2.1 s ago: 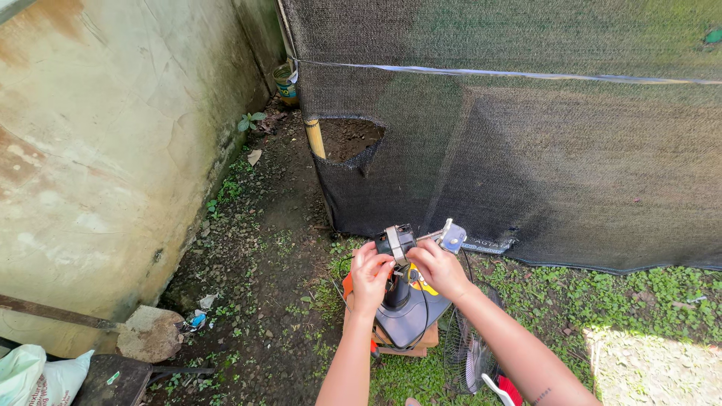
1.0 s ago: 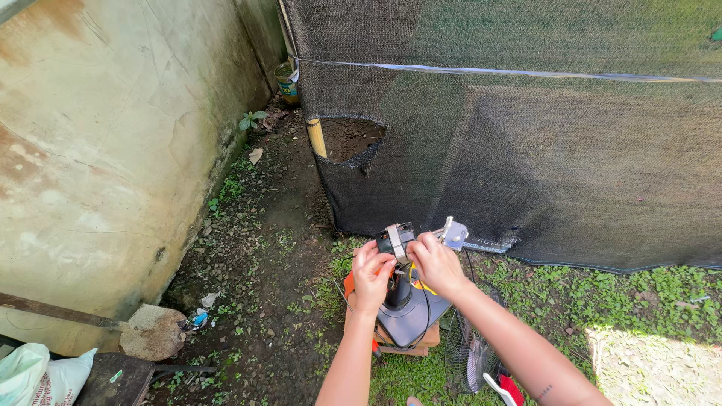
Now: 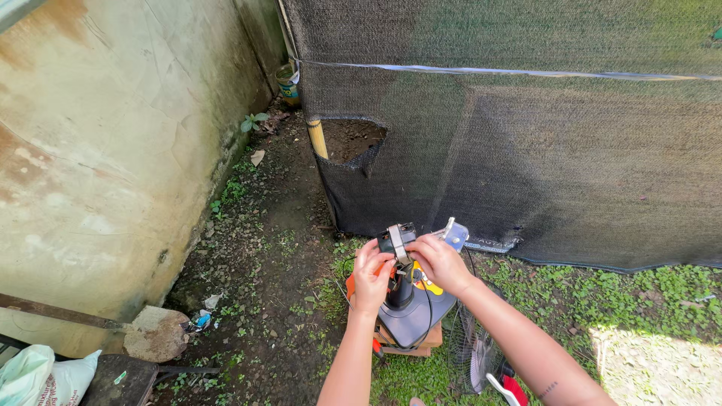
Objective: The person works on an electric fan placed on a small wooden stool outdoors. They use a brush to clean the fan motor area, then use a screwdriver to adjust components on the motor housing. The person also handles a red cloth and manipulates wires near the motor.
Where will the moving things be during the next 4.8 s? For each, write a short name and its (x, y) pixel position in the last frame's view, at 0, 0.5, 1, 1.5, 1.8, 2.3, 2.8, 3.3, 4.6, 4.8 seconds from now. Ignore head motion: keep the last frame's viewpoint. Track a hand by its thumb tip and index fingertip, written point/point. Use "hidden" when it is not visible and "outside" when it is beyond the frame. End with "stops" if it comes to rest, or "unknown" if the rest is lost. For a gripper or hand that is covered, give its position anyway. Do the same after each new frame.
long screwdriver with orange and black handle: (376, 344) (376, 344) (376, 344) (349, 315) (346, 315) (305, 284) (313, 278) (325, 307) (333, 294) (335, 294)
left hand: (393, 263)/(392, 257) (373, 264)/(372, 256) (347, 290)/(342, 288) (334, 320)/(327, 309) (323, 335)/(317, 324) (331, 308)/(330, 302) (317, 306)/(312, 297) (312, 329)/(303, 316) (318, 315)/(312, 303) (320, 315)/(313, 303)
right hand: (413, 256)/(411, 249) (417, 274)/(417, 269) (395, 318)/(392, 312) (366, 344)/(358, 331) (360, 338)/(356, 333) (320, 330)/(323, 316) (384, 279)/(401, 244) (376, 257)/(422, 233) (393, 262)/(423, 232) (392, 262)/(421, 237)

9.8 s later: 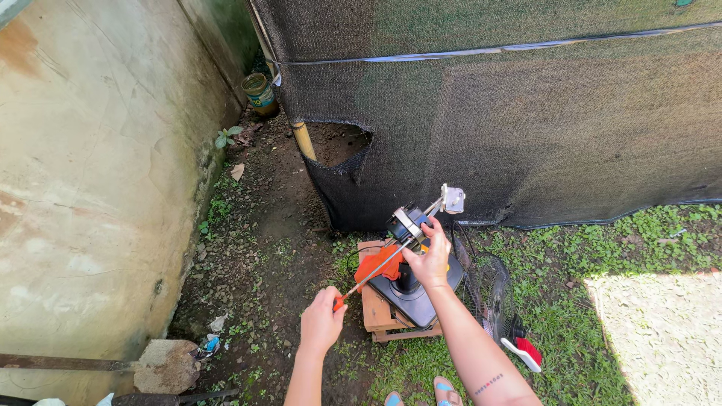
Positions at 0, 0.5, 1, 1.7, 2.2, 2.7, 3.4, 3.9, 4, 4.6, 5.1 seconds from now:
long screwdriver with orange and black handle: (361, 283) (362, 284) (359, 285) (362, 285) (362, 285) (367, 285) (369, 285) (366, 284) (370, 277) (350, 278) (341, 259)
left hand: (346, 307)/(338, 298) (348, 310)/(342, 298) (344, 310)/(342, 296) (344, 311)/(346, 295) (346, 310)/(347, 294) (350, 311)/(347, 299) (354, 311)/(350, 299) (353, 308)/(346, 298) (346, 304)/(339, 297) (328, 297)/(323, 296) (321, 280)/(320, 274)
right hand: (403, 247)/(424, 224) (403, 248)/(423, 225) (403, 247)/(423, 224) (403, 248)/(423, 225) (404, 249)/(424, 225) (402, 248)/(424, 226) (401, 247)/(427, 226) (401, 248)/(429, 224) (402, 251)/(431, 221) (405, 214)/(405, 206) (405, 217)/(407, 207)

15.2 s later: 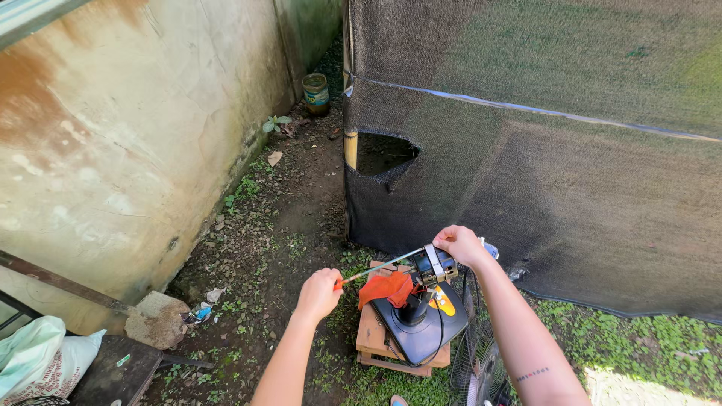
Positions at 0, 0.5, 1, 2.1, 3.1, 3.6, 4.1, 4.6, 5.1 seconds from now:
long screwdriver with orange and black handle: (369, 271) (368, 275) (367, 269) (367, 273) (363, 274) (364, 277) (366, 275) (366, 274) (324, 271)
left hand: (341, 291)/(338, 284) (344, 294)/(338, 295) (339, 287)/(334, 278) (337, 293)/(335, 281) (335, 288)/(333, 294) (338, 293)/(334, 283) (336, 293)/(330, 281) (338, 290)/(331, 277) (321, 294)/(324, 290)

